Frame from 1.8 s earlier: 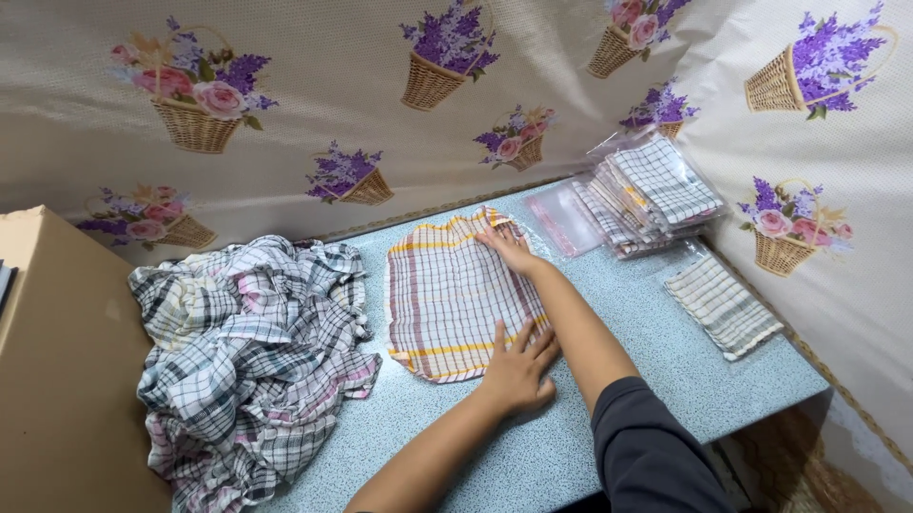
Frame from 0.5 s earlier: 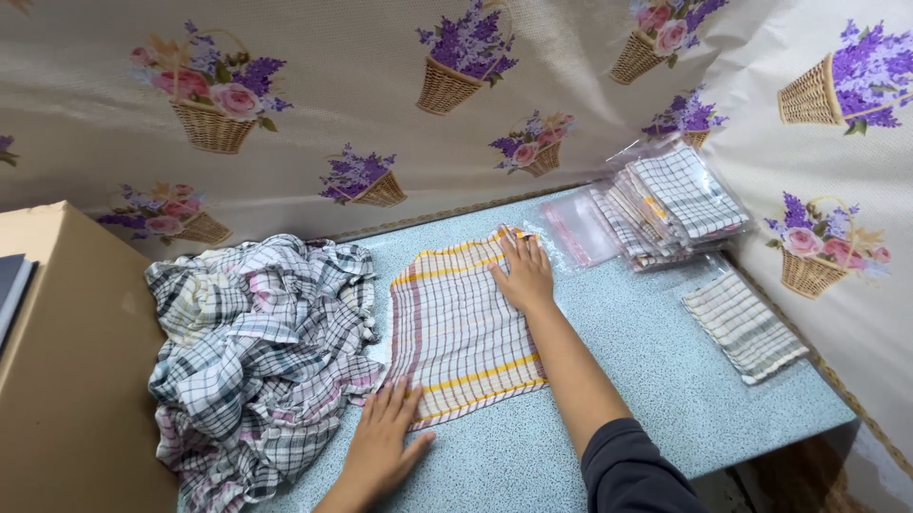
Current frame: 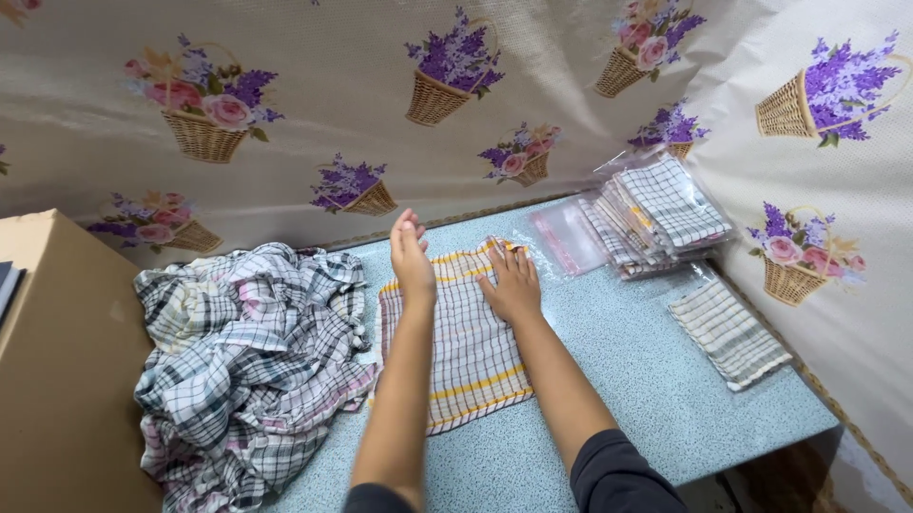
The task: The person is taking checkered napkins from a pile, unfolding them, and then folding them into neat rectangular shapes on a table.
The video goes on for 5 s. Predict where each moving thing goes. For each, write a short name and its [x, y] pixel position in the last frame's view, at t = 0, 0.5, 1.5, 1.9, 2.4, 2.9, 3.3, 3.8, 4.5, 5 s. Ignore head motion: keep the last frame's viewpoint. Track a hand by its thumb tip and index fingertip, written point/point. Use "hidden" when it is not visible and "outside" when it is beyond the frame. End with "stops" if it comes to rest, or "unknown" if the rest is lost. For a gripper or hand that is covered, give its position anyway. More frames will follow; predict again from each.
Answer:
left hand: [406, 226]/[413, 213] [375, 272]/[377, 265] [387, 282]/[384, 265] [383, 274]/[375, 268] [378, 272]/[376, 260] [378, 281]/[378, 270] [374, 279]/[371, 275] [403, 279]/[394, 265] [424, 281]/[398, 269] [429, 283]/[397, 268]
right hand: [476, 274]/[491, 252] [484, 265]/[492, 247] [483, 266]/[493, 247] [484, 266]/[493, 247] [483, 266]/[493, 248] [483, 267]/[494, 248] [484, 266]/[494, 248] [483, 267]/[494, 248] [487, 261]/[499, 245] [491, 260]/[506, 242]

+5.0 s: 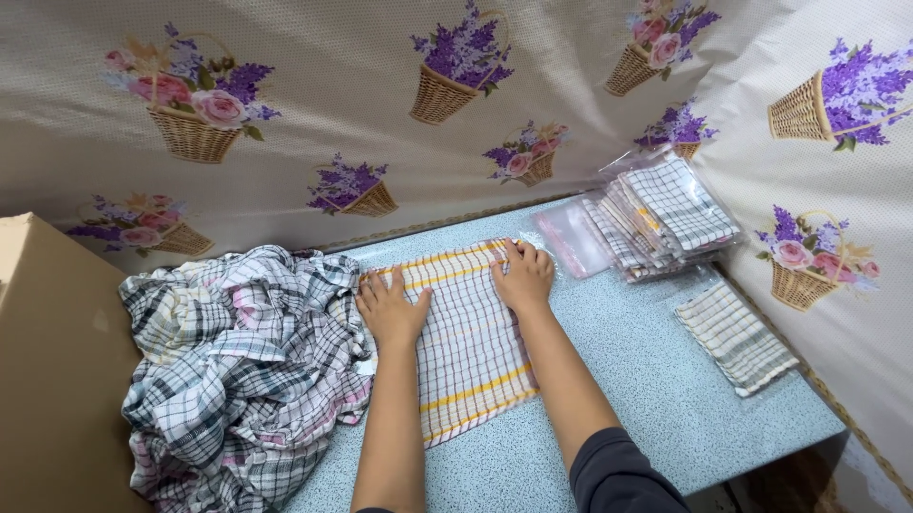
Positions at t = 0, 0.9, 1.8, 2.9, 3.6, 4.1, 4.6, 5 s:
left hand: [430, 289]/[396, 272] [420, 285]/[386, 272] [413, 283]/[406, 267] [399, 280]/[399, 280] [412, 285]/[392, 272] [406, 284]/[378, 272] [406, 288]/[382, 272] [443, 284]/[426, 262]
right hand: [494, 264]/[508, 245] [485, 248]/[513, 236] [458, 259]/[450, 247] [475, 257]/[477, 254] [475, 255]/[480, 241] [481, 254]/[489, 237] [495, 253]/[490, 240] [436, 261]/[431, 260]

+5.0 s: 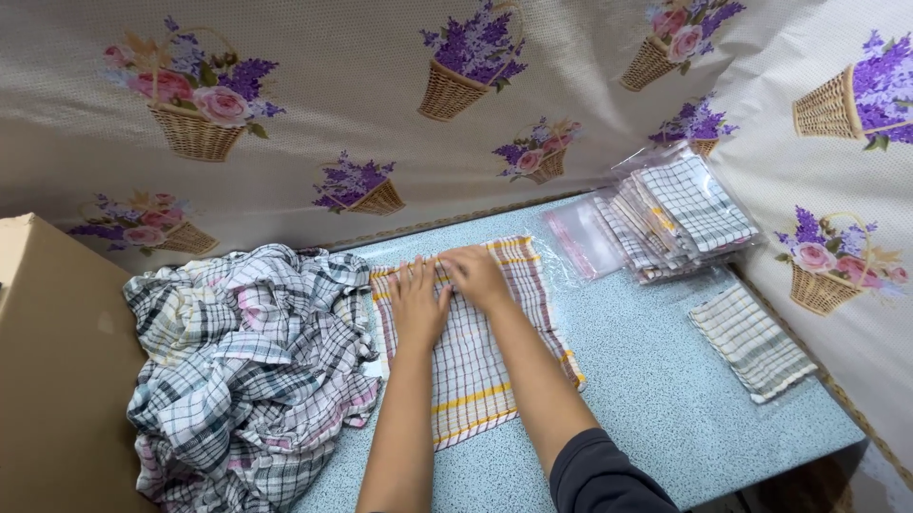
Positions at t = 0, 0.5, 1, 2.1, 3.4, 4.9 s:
left hand: [452, 284]/[434, 261] [430, 286]/[405, 270] [407, 287]/[402, 287] [404, 288]/[404, 286] [396, 290]/[396, 285] [424, 290]/[419, 266]
right hand: [444, 261]/[439, 259] [460, 265]/[453, 253] [479, 259]/[476, 253] [476, 263]/[475, 257] [488, 254]/[490, 252] [439, 274]/[437, 261]

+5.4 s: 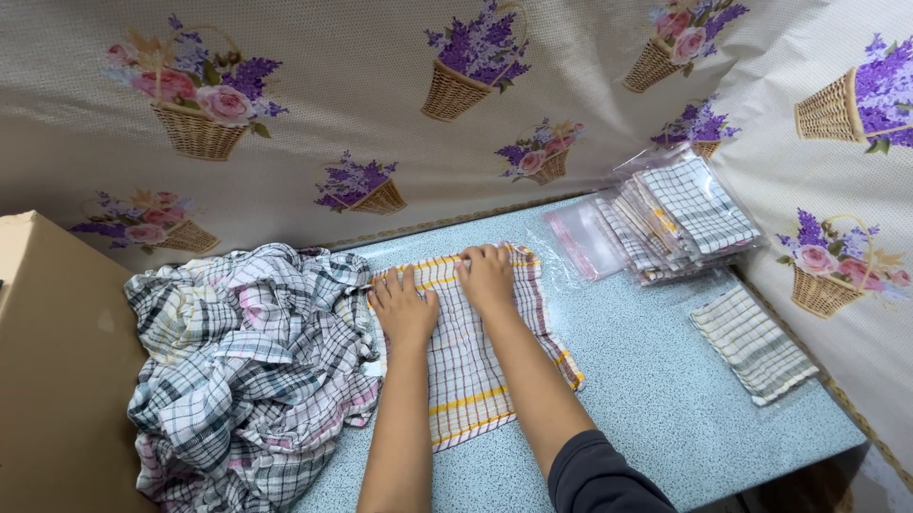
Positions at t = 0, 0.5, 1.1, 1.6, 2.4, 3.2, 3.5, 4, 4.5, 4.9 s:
left hand: [427, 294]/[410, 271] [418, 284]/[404, 275] [415, 288]/[415, 283] [423, 290]/[417, 290] [421, 289]/[409, 274] [409, 284]/[399, 276] [412, 286]/[405, 285] [415, 284]/[412, 280] [401, 289]/[402, 287] [409, 289]/[398, 275]
right hand: [458, 265]/[462, 259] [462, 269]/[469, 258] [465, 267]/[461, 264] [465, 266]/[470, 264] [467, 258]/[468, 256] [486, 257]/[484, 254] [491, 258]/[476, 254] [496, 256]/[488, 252] [492, 258]/[482, 263] [479, 267]/[460, 252]

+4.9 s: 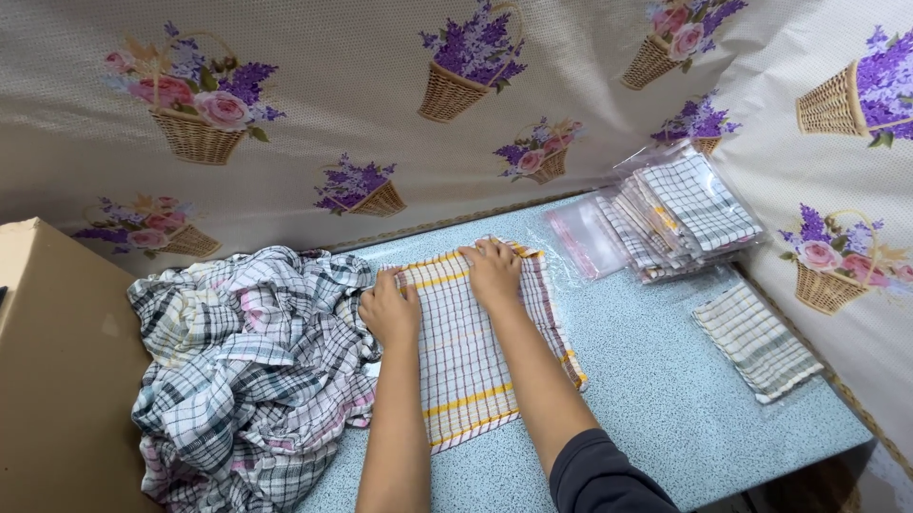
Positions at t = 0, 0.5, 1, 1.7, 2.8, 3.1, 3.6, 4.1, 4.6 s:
left hand: [409, 289]/[398, 276] [413, 287]/[386, 276] [413, 287]/[383, 277] [440, 285]/[421, 268] [409, 288]/[405, 282] [403, 287]/[398, 286] [407, 286]/[399, 286] [418, 292]/[411, 278] [434, 286]/[417, 271]
right hand: [479, 266]/[460, 252] [483, 256]/[482, 251] [486, 257]/[500, 237] [481, 257]/[483, 245] [475, 260]/[471, 252] [484, 260]/[485, 256] [486, 257]/[490, 255] [476, 259]/[479, 257] [475, 261]/[464, 253]

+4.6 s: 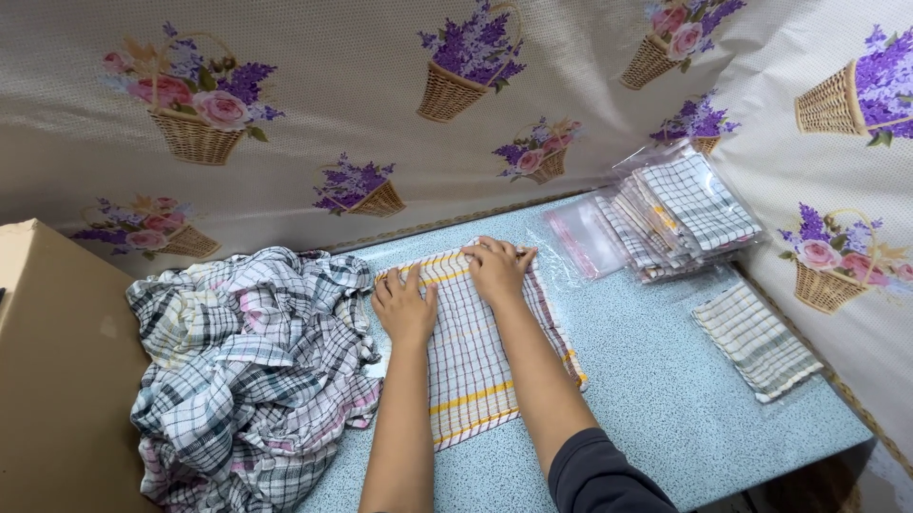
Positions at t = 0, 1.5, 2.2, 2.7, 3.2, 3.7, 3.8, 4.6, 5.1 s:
white checkered napkin with yellow stripes: [475, 339] [474, 337] [472, 337] [469, 332] [464, 331] stops
left hand: [433, 285]/[416, 271] [437, 287]/[406, 270] [435, 286]/[394, 268] [432, 278]/[395, 262] [411, 272]/[384, 258] [406, 268]/[381, 253] [406, 268]/[379, 253] [418, 264]/[407, 253] [436, 270]/[411, 254]
right hand: [475, 261]/[464, 253] [486, 252]/[498, 235] [477, 256]/[502, 233] [476, 255]/[504, 230] [483, 253]/[506, 230] [489, 253]/[505, 229] [490, 253]/[504, 230] [468, 246]/[466, 244] [437, 284]/[442, 252]

